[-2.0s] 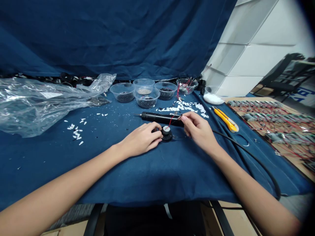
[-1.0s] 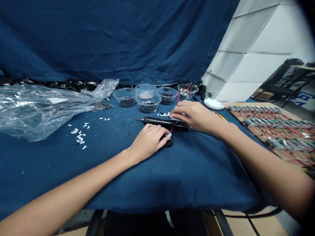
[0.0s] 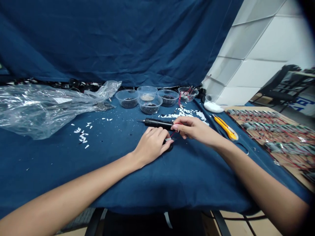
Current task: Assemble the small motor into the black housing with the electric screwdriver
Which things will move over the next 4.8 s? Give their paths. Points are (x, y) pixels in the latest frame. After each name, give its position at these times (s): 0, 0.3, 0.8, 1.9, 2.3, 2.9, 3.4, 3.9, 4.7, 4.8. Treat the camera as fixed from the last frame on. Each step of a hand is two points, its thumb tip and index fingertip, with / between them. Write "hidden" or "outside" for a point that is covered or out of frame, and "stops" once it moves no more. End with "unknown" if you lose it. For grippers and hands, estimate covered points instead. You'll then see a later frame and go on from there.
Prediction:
left hand: (172, 141)/(168, 139) (170, 139)/(169, 138) (166, 132)/(164, 134) (165, 142)/(169, 142) (162, 140)/(165, 142) (166, 146)/(167, 145) (163, 146)/(168, 146) (163, 147)/(168, 145) (161, 142)/(164, 143) (158, 130)/(160, 130)
right hand: (172, 128)/(174, 131) (175, 124)/(177, 127) (180, 134)/(177, 131) (175, 146)/(168, 144) (169, 138)/(170, 136) (170, 133)/(168, 135) (171, 135)/(169, 136) (171, 135)/(169, 135) (176, 124)/(172, 131) (176, 122)/(170, 132)

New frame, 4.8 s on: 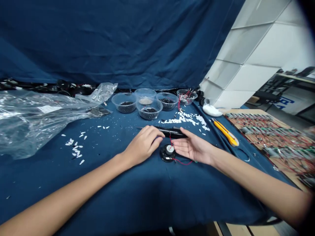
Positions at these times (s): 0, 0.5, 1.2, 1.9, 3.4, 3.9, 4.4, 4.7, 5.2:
black electric screwdriver: (167, 132) (180, 127) (240, 117) (239, 116) (219, 123) (219, 123) (220, 121) (223, 122) (215, 127)
left hand: (162, 142)/(163, 140) (173, 132)/(170, 123) (152, 95)/(149, 96) (149, 101)/(146, 100) (146, 121)/(143, 120) (148, 90)/(145, 91) (146, 87)/(146, 86) (154, 96)/(150, 96) (158, 130)/(156, 132)
right hand: (178, 131)/(173, 141) (185, 122)/(181, 125) (239, 109)/(235, 110) (238, 108)/(234, 110) (222, 115)/(219, 118) (222, 113)/(218, 117) (223, 113)/(220, 117) (227, 115)/(222, 118) (218, 121)/(215, 124)

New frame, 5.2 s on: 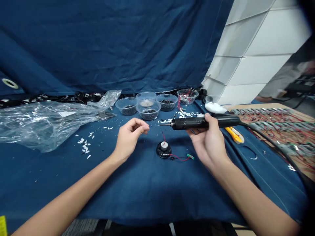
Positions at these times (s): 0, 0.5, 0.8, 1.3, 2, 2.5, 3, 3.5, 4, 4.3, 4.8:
black electric screwdriver: (205, 122) (192, 129) (191, 130) (190, 130) (192, 130) (193, 129) (223, 123) stops
left hand: (148, 126)/(148, 128) (154, 132)/(152, 135) (155, 133)/(153, 136) (156, 134)/(155, 135) (156, 133)/(155, 133) (162, 138)/(159, 130) (163, 157)/(166, 153) (161, 154)/(166, 153) stops
right hand: (206, 115)/(204, 119) (194, 121)/(191, 124) (192, 122)/(189, 125) (192, 123)/(189, 125) (192, 123)/(190, 126) (195, 122)/(194, 124) (228, 114)/(224, 117) (229, 114)/(221, 118) (228, 114)/(220, 118) (227, 114)/(220, 118) (223, 115)/(217, 120)

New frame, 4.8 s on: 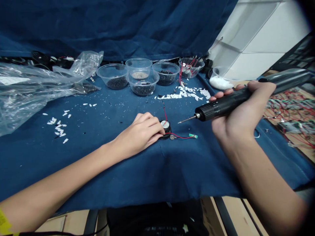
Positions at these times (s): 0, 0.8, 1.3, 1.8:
black electric screwdriver: (249, 96) (240, 96) (232, 98) (229, 99)
right hand: (253, 82)/(243, 89) (245, 84)/(235, 89) (233, 86)/(227, 94) (229, 88)/(224, 92)

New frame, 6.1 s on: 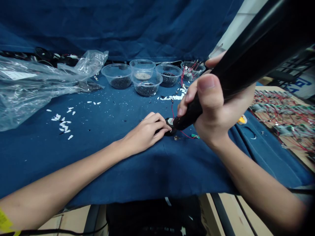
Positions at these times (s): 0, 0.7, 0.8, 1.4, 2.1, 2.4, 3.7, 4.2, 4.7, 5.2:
black electric screwdriver: (234, 69) (230, 73) (229, 73) (215, 100) (172, 111) (172, 111) (178, 103) (313, 65) (241, 74) (242, 74)
left hand: (168, 130)/(171, 131) (168, 130)/(171, 132) (168, 131)/(171, 132) (165, 134)/(165, 134) (162, 132)/(164, 132) (162, 132)/(164, 131) (167, 106)/(167, 98) (178, 110)/(175, 93) (170, 140)/(170, 123) (170, 140)/(171, 123)
right hand: (202, 73)/(211, 69) (197, 78)/(206, 75) (195, 78)/(201, 75) (210, 91)/(215, 95) (165, 125)/(164, 123) (164, 125)/(165, 124) (190, 111)/(187, 113) outside (215, 69)/(215, 71) (223, 70)/(215, 73)

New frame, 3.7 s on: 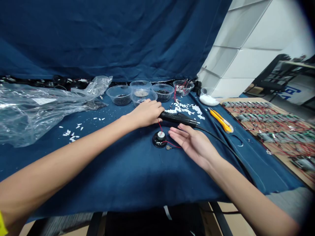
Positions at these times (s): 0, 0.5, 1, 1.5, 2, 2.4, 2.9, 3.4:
black electric screwdriver: (171, 117) (250, 94) (205, 100) (206, 100) (205, 99) (201, 99) (200, 100) (217, 101)
left hand: (161, 120)/(162, 113) (168, 124)/(165, 110) (165, 149)/(165, 134) (165, 149)/(165, 134) (165, 149)/(164, 135) (166, 149)/(164, 136) (166, 149)/(164, 134) (165, 149)/(164, 132)
right hand: (180, 124)/(178, 126) (247, 79)/(255, 77) (184, 100)/(188, 99) (189, 101)/(188, 100) (184, 101)/(188, 100) (177, 105)/(182, 102) (174, 110)/(177, 99) (216, 89)/(209, 96)

